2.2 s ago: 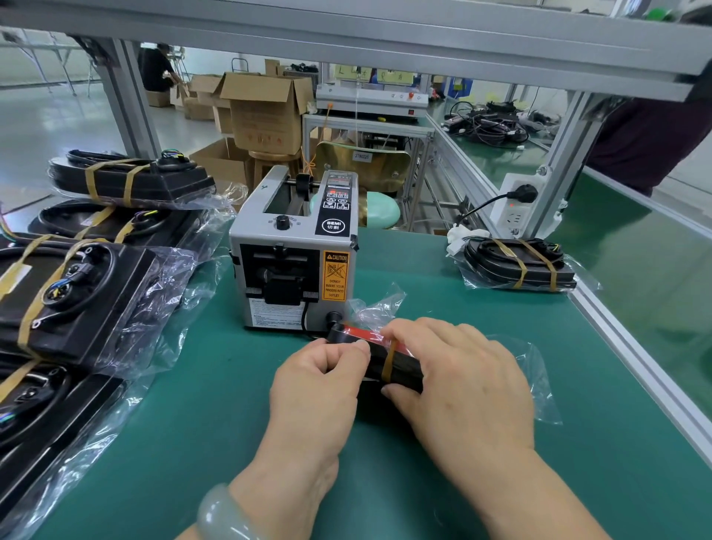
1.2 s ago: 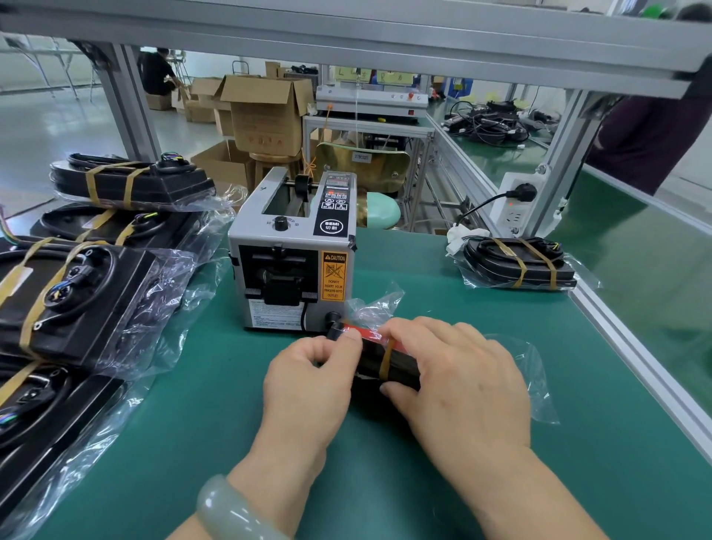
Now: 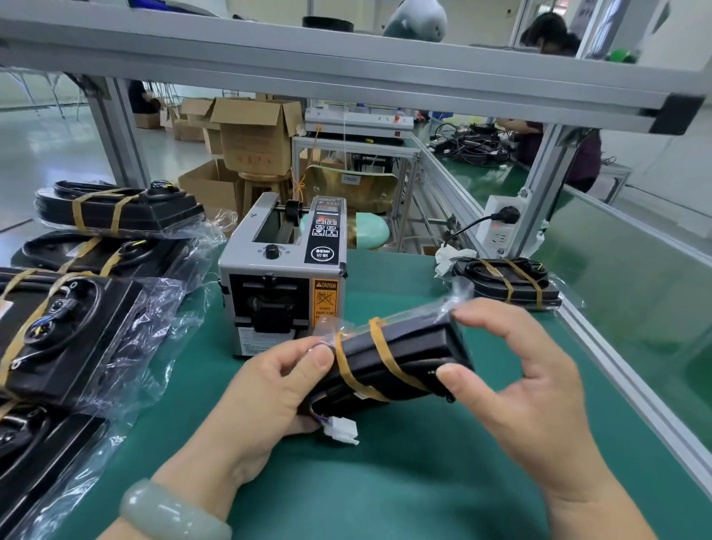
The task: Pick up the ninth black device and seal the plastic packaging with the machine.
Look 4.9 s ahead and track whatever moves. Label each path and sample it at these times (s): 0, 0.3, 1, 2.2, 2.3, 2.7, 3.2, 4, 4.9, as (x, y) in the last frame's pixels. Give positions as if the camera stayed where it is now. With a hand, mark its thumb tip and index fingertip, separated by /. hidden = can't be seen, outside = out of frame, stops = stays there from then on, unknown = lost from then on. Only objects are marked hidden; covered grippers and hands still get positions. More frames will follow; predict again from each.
black rubber-banded device in clear plastic: (387, 363) (388, 379) (382, 376) (410, 358) (410, 357) (412, 359) (423, 364) stops
small piece of black tape: hidden hidden hidden hidden hidden (345, 338) (396, 334) (396, 336) (400, 338)
left hand: (330, 358)/(346, 339) (336, 362)/(344, 348) (325, 352)/(342, 340) (263, 298)/(264, 301) (265, 303)/(269, 305) (342, 334)/(353, 357) (402, 329)/(435, 351) (407, 331)/(435, 362) (408, 331)/(431, 358)
right hand: (445, 357)/(455, 313) (429, 376)/(423, 304) (421, 449)/(412, 334) (398, 387)/(421, 319) (399, 387)/(422, 319) (399, 392)/(418, 325) (400, 390)/(423, 331) (396, 387)/(425, 334) (393, 382)/(423, 333)

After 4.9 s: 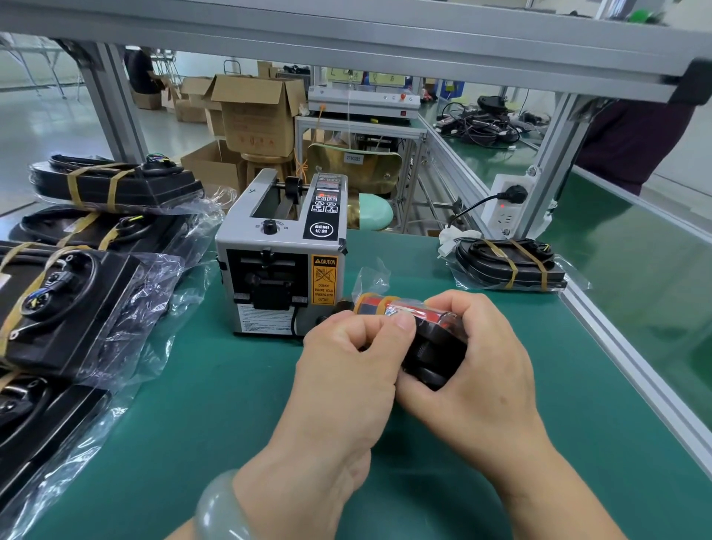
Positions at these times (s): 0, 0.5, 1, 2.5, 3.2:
black rubber-banded device in clear plastic: (424, 341) (424, 342) (441, 331) (403, 340) (430, 306)
left hand: (406, 306)/(428, 333) (413, 319)/(399, 333) (415, 324)/(424, 288) (334, 294)/(341, 289) (306, 320)/(301, 273)
right hand: (391, 358)/(422, 309) (398, 361)/(424, 308) (417, 361)/(437, 298) (479, 365)/(460, 293) (508, 344)/(480, 272)

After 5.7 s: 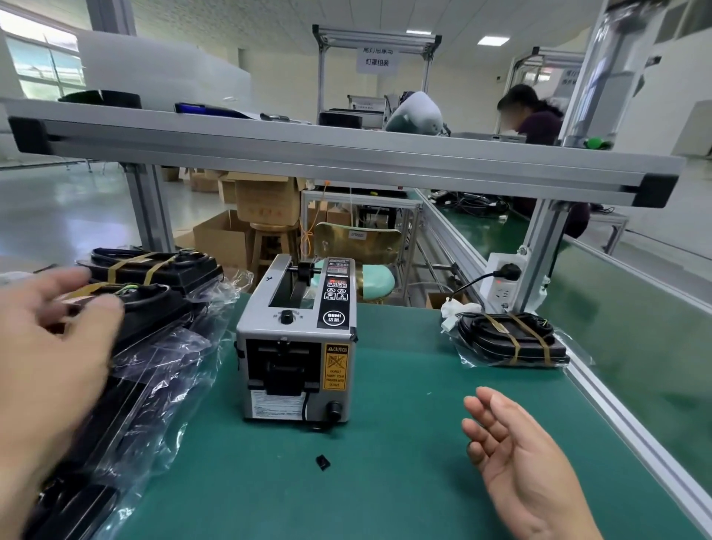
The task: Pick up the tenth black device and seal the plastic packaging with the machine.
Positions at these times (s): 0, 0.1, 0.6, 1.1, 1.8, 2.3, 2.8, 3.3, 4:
black rubber-banded device in clear plastic: (512, 340) (512, 340) (512, 340) (505, 350) (515, 441) (487, 401) (400, 431) (434, 415) (435, 417)

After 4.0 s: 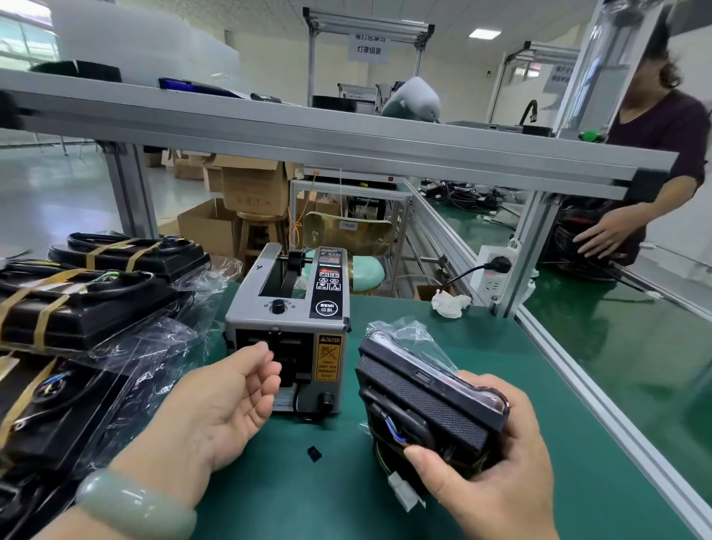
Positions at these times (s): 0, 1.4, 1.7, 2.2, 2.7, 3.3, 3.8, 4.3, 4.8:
crumpled piece of black tape: hidden (292, 352) (331, 374) (236, 328) (229, 311) stops
small piece of black tape: hidden hidden hidden hidden hidden hidden hidden (282, 355) (379, 380)
left hand: (270, 341)/(278, 352) (286, 357)/(296, 369) (335, 371)/(334, 405) (236, 332)/(242, 347) (217, 293)/(213, 328) (271, 348)/(271, 360) (265, 352)/(272, 357) (278, 360)/(277, 369) (381, 362)/(378, 393)
right hand: (404, 463)/(448, 388) (397, 467)/(442, 390) (398, 466)/(442, 386) (406, 453)/(460, 377) (407, 457)/(457, 382) (402, 464)/(449, 379) (400, 465)/(450, 388) (404, 466)/(451, 380) (395, 464)/(441, 379)

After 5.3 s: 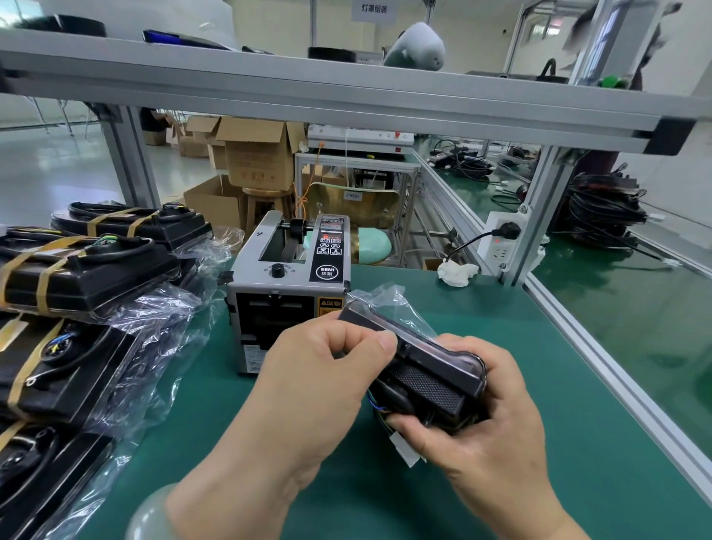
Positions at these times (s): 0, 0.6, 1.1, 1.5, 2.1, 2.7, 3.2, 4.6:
small piece of black tape: hidden hidden hidden hidden hidden hidden (279, 320) (369, 342)
left hand: (393, 329)/(398, 356) (398, 328)/(408, 364) (397, 333)/(382, 336) (406, 332)/(391, 315) (285, 341)/(292, 335) (272, 306)/(271, 319) (271, 322)/(276, 330) (364, 335)/(373, 349)
right hand: (390, 419)/(437, 339) (390, 416)/(438, 336) (390, 418)/(438, 338) (386, 431)/(438, 319) (436, 429)/(428, 357) (434, 428)/(430, 357) (432, 434)/(430, 360) (430, 434)/(427, 362)

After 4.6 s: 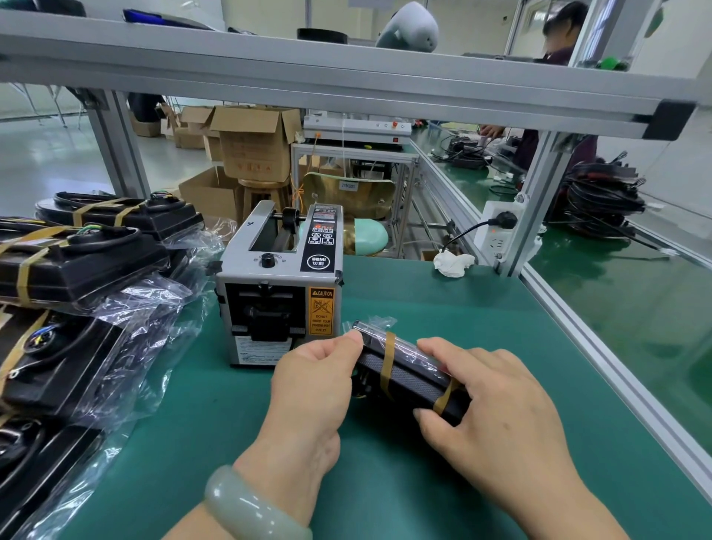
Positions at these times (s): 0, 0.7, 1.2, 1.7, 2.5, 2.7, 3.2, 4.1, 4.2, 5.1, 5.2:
black rubber-banded device in clear plastic: (409, 373) (410, 372) (410, 372) (409, 373) (428, 380) (426, 376) (425, 407) (407, 378) (414, 367) (419, 354) (420, 354)
left hand: (356, 325)/(364, 339) (355, 324)/(360, 341) (357, 324)/(360, 343) (361, 322)/(359, 340) (365, 320)/(374, 318) (352, 322)/(368, 318) (358, 318)/(361, 318) (287, 309)/(298, 299) (258, 313)/(265, 303) (256, 311)/(262, 312) (270, 317)/(277, 322)
right hand: (422, 424)/(419, 352) (421, 424)/(420, 352) (421, 426)/(421, 352) (419, 428)/(418, 355) (452, 452)/(435, 337) (451, 446)/(440, 355) (453, 352)/(458, 374) (438, 430)/(426, 358) (440, 423)/(435, 353) (430, 418)/(438, 354) (428, 418)/(433, 360)

